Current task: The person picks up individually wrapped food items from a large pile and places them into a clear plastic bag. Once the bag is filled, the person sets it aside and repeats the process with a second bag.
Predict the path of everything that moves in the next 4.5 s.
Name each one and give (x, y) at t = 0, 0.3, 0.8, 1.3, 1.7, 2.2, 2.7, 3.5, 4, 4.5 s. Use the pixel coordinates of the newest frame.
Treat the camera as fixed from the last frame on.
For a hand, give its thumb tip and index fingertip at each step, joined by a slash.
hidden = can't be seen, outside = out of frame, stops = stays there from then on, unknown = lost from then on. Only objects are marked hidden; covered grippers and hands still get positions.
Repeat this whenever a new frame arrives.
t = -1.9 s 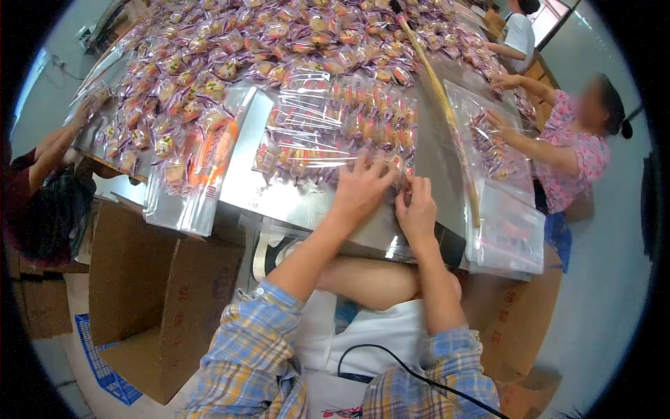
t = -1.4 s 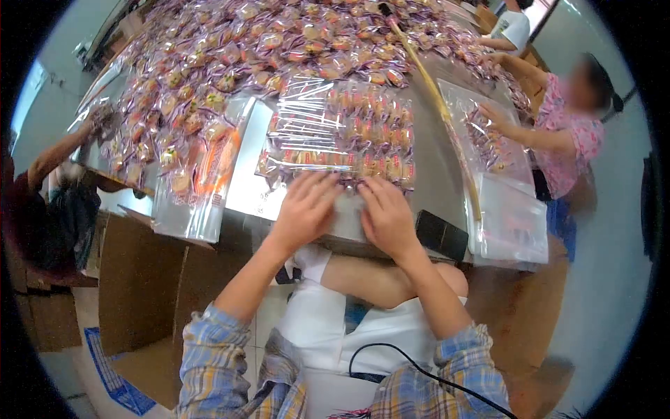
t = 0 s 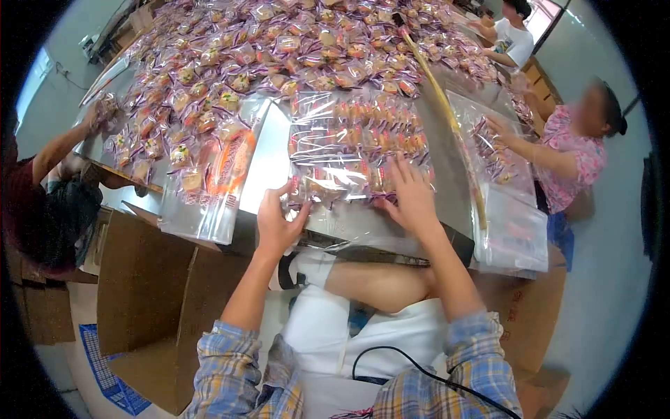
left hand: (306, 206)/(289, 186) (305, 207)/(290, 187) (307, 205)/(291, 186) (308, 207)/(291, 189) (308, 206)/(293, 189) (311, 218)/(289, 183) (294, 220)/(289, 191) (279, 211)/(276, 205) (355, 205)/(360, 181) (355, 187)/(358, 165)
right hand: (380, 202)/(391, 163) (376, 196)/(381, 168) (353, 200)/(364, 172) (347, 198)/(362, 173) (334, 198)/(341, 176) (318, 207)/(317, 177) (307, 212)/(306, 185) (372, 217)/(374, 183) (385, 206)/(389, 176) (378, 188)/(383, 161)

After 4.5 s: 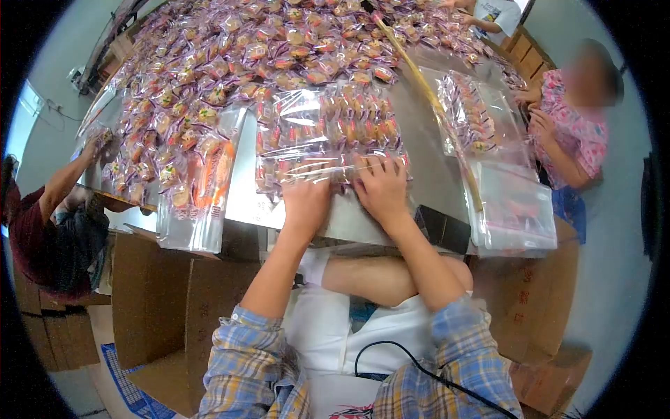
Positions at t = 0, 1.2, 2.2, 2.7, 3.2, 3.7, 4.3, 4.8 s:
left hand: (331, 184)/(329, 161) (332, 193)/(328, 161) (350, 182)/(354, 155) (372, 230)/(383, 217) (389, 215)/(402, 188) (398, 208)/(401, 190) (324, 207)/(329, 184) (327, 192)/(321, 167)
right hand: (356, 181)/(356, 153) (368, 196)/(370, 164) (374, 178)/(376, 152) (369, 246)/(375, 218) (364, 256)/(367, 238) (362, 259)/(364, 239) (357, 213)/(359, 179) (340, 192)/(341, 166)

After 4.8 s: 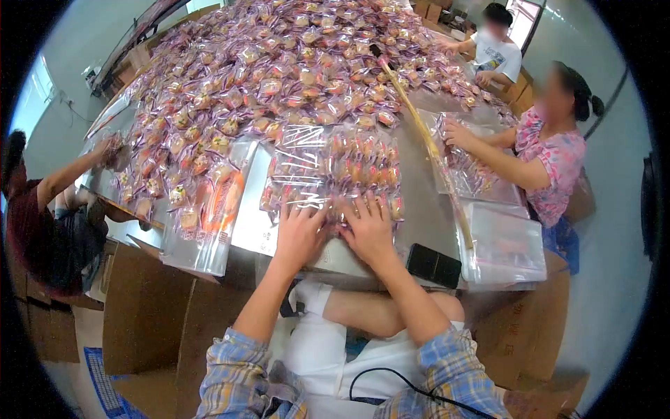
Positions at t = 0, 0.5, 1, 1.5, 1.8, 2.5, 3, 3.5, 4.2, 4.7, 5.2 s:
left hand: (330, 228)/(327, 204) (326, 212)/(329, 189) (337, 218)/(338, 191) (316, 221)/(307, 191) (299, 216)/(297, 198) (300, 219)/(297, 210) (273, 239)/(270, 230) (269, 244)/(262, 232) (305, 339)/(303, 331) (208, 261)/(185, 243) (211, 208)/(182, 178)
right hand: (341, 228)/(345, 205) (343, 218)/(345, 190) (353, 219)/(358, 195) (359, 215)/(359, 193) (318, 226)/(321, 202) (312, 209)/(313, 194) (287, 222)/(279, 195) (292, 216)/(285, 195) (368, 264)/(365, 249) (388, 290)/(388, 266) (381, 287)/(383, 271)

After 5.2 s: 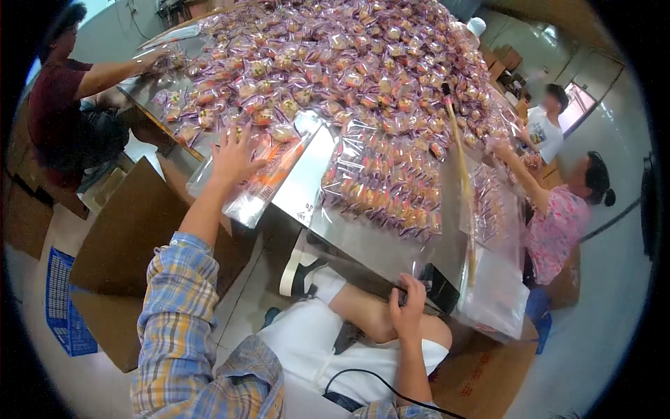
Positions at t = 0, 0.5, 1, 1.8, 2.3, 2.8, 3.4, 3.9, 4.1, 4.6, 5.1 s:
handful of purple-edged wrapped cakes: hidden hidden (259, 110) (262, 112) (260, 115) (258, 119) (259, 117) (325, 231) (348, 264) (374, 258) (394, 238)
single purple-edged wrapped cake: hidden hidden hidden hidden hidden hidden hidden (300, 228) (327, 262) (325, 243) (335, 238)
left hand: (263, 161)/(247, 122) (285, 137)/(282, 100) (287, 131)/(276, 99) (281, 128)/(273, 108) (277, 131)/(273, 104) (283, 135)/(275, 109) (275, 126)/(263, 106) (325, 226)/(330, 232) (350, 265)/(358, 261) (350, 248)/(341, 237) (344, 253)/(323, 234)
right hand: (396, 291)/(404, 276) (400, 288)/(406, 277) (396, 291)/(400, 281) (395, 289)/(394, 279) (392, 288)/(392, 280) (394, 289)/(394, 280) (393, 286)/(393, 278) (326, 299)/(375, 249) (323, 294)/(365, 250) (366, 259)/(380, 235) (382, 253)/(377, 233)

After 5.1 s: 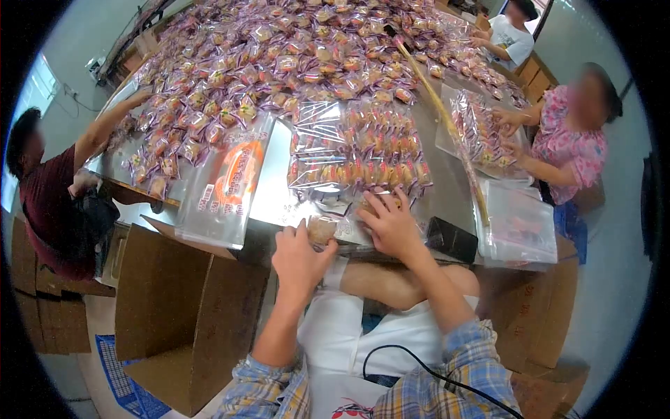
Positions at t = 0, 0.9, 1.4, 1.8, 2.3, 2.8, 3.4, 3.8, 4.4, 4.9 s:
handful of purple-edged wrapped cakes: (381, 207) (381, 211) (379, 209) (387, 219) (459, 151) (440, 168) (442, 183) stops
single purple-edged wrapped cake: (320, 229) (275, 214) (257, 187) (268, 187) stops
left hand: (332, 242)/(305, 231) (289, 223)/(266, 209) (254, 197)/(236, 171) (331, 225)/(334, 205) (331, 204)/(327, 183) (325, 194)/(323, 181) (327, 194)/(318, 171) (330, 192)/(327, 164) (333, 191)/(333, 167) (339, 202)/(341, 170)
right hand: (374, 227)/(360, 210) (373, 228)/(374, 204) (365, 222)/(370, 200) (392, 231)/(389, 206) (450, 153)/(467, 144) (434, 167)/(448, 157) (366, 220)/(360, 203) (370, 218)/(364, 203) (375, 217)/(373, 182) (373, 219)/(381, 177)

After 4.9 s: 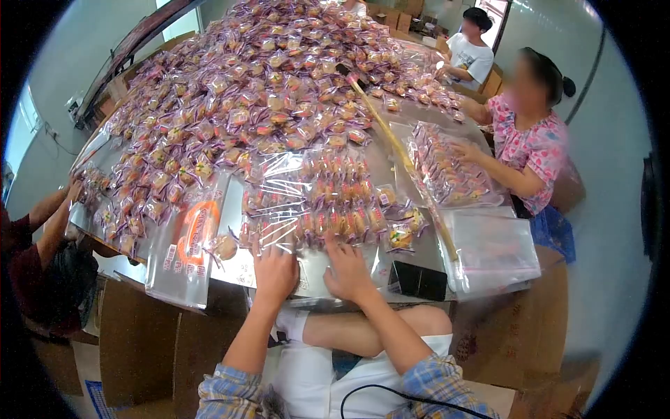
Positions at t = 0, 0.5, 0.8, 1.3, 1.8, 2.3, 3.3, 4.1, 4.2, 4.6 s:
left hand: (293, 259)/(290, 227) (292, 260)/(290, 229) (293, 259)/(289, 231) (310, 261)/(308, 234) (310, 247)/(311, 231) (310, 244)/(308, 234) (309, 283)/(314, 266) (316, 282)/(300, 259) (316, 284)/(299, 259) (307, 290)/(295, 264)
right hand: (329, 271)/(331, 230) (329, 270)/(330, 230) (328, 269)/(329, 229) (329, 267)/(330, 229) (330, 267)/(321, 235) (331, 266)/(321, 237) (364, 300)/(366, 296) (372, 293)/(371, 290) stops

